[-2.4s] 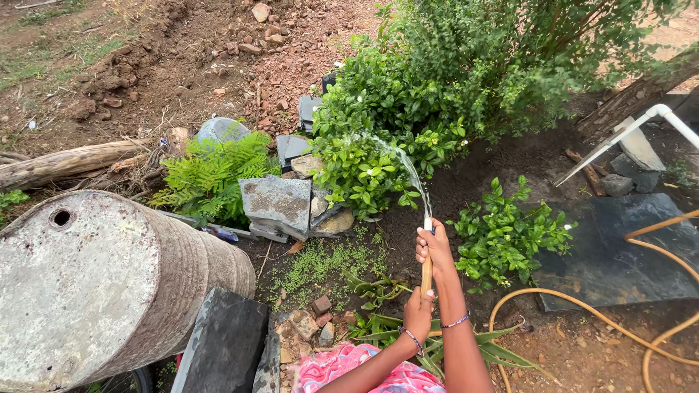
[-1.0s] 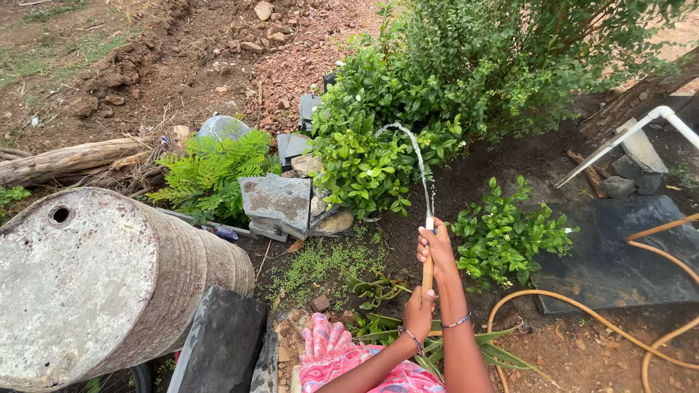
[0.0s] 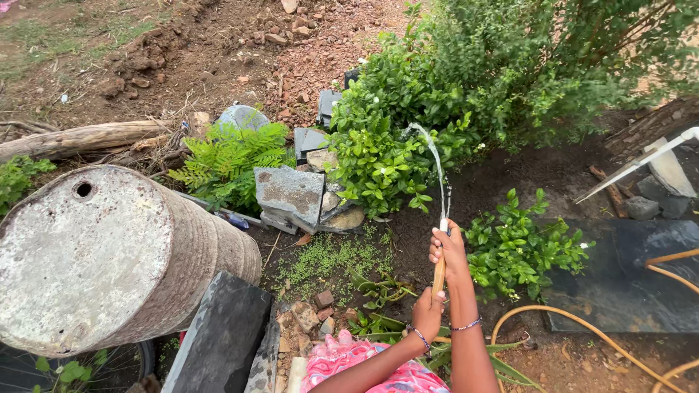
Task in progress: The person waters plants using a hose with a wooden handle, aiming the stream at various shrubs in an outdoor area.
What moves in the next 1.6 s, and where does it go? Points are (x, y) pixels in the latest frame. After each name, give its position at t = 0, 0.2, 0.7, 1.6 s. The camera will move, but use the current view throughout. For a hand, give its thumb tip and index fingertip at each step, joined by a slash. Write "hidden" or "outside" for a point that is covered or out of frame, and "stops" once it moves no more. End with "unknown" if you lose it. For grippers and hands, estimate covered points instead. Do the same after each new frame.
left hand: (440, 293)/(438, 301) (440, 291)/(441, 300) (441, 293)/(441, 302) (449, 304)/(450, 311)

